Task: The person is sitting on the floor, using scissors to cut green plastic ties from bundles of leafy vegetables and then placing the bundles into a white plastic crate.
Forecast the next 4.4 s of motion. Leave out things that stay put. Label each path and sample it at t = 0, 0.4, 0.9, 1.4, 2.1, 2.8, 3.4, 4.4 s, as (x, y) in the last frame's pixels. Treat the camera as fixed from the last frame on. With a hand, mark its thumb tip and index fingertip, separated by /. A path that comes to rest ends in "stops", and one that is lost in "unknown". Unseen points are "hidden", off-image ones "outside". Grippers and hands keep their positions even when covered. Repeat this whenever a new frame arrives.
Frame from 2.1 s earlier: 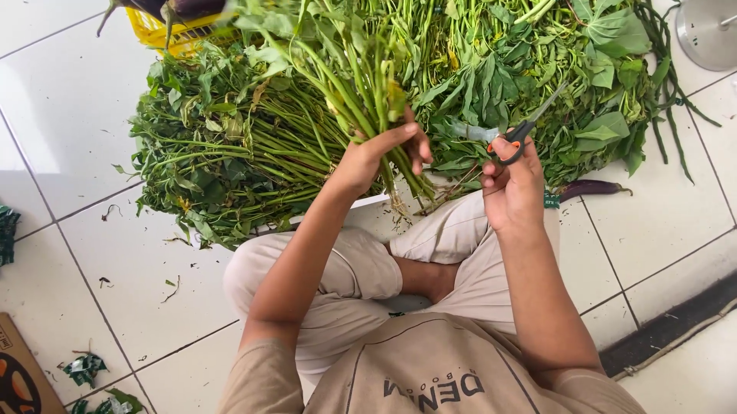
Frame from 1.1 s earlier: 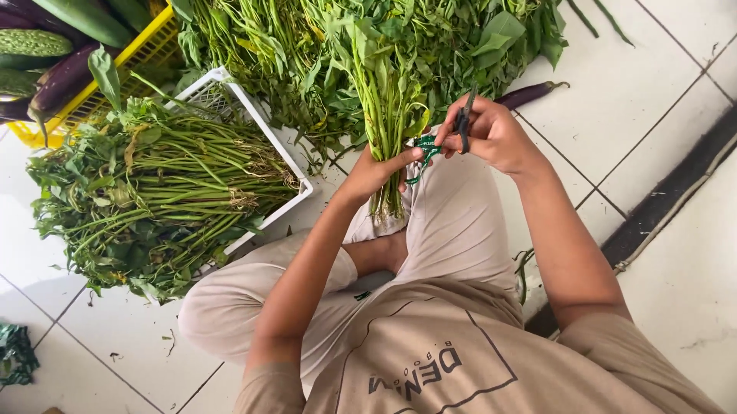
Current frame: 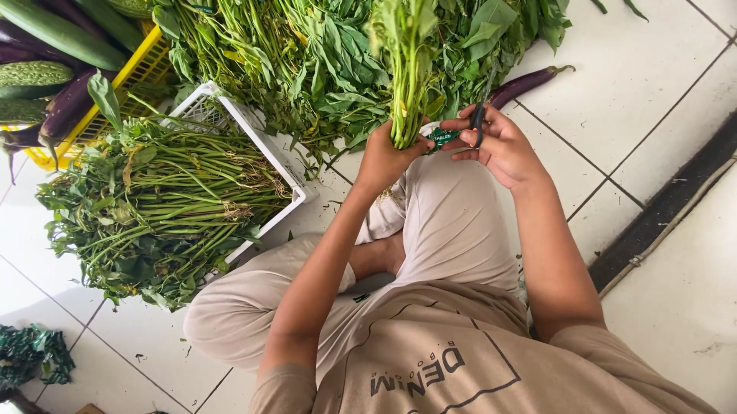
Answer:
black and orange scissors: (480, 113) (492, 107) (467, 117) (440, 126) (460, 113) (280, 199) (170, 193) hidden
leafy water spinach bunch: (407, 75) (408, 74) (423, 80) (419, 84) (406, 83) (208, 138) (150, 167) (158, 179)
left hand: (429, 149)/(426, 126) (430, 147)/(423, 132) (434, 150)/(421, 141) (422, 151)/(408, 146) (412, 144)/(399, 143) (220, 181)/(223, 179) (52, 220)/(31, 242) (337, 231)/(355, 221)
right hand: (464, 136)/(465, 116) (465, 126)/(475, 112) (444, 132)/(461, 108) (428, 144)/(445, 115) (435, 136)/(468, 108) (271, 224)/(265, 187) (171, 209)/(160, 173) unknown

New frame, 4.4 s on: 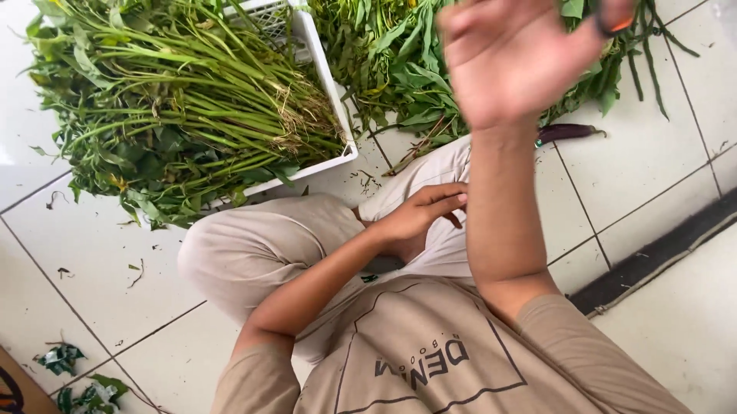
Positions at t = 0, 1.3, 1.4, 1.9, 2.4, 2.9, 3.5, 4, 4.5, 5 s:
black and orange scissors: hidden (499, 170) (507, 173) (580, 154) (563, 151) (615, 136) (508, 83) (489, 61) outside outside
green plastic tie: hidden (460, 164) (484, 171) (549, 158) (538, 153) (532, 148) hidden hidden hidden hidden
left hand: (461, 200)/(481, 196) (447, 162)/(444, 149) (472, 175)/(471, 159) (531, 168)/(540, 149) (515, 160)/(526, 156) (509, 150)/(521, 138) (514, 110)/(501, 76) (498, 91)/(485, 70) outside outside

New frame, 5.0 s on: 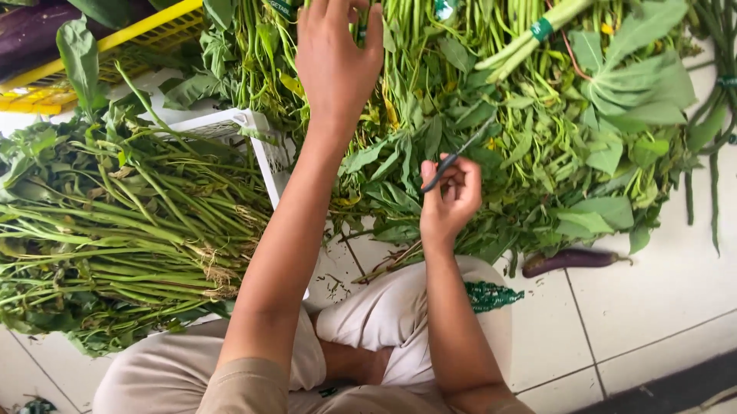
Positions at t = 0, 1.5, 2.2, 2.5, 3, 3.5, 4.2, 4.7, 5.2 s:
black and orange scissors: (451, 160) outside outside outside (315, 396) (273, 394) outside (272, 388) (260, 403)
slim water spinach bunch: hidden outside outside outside (175, 354) (189, 304) (180, 326) (176, 326) (152, 344)
left hand: (377, 9)/(365, 3) outside outside outside (185, 394)/(197, 335) (203, 322)/(231, 316) (184, 344)/(213, 335) (179, 344)/(211, 333) (176, 363)/(203, 350)
right hand: (426, 167)/(442, 159) outside/(433, 413) outside outside outside/(318, 386) outside/(280, 393) outside outside/(280, 382) outside

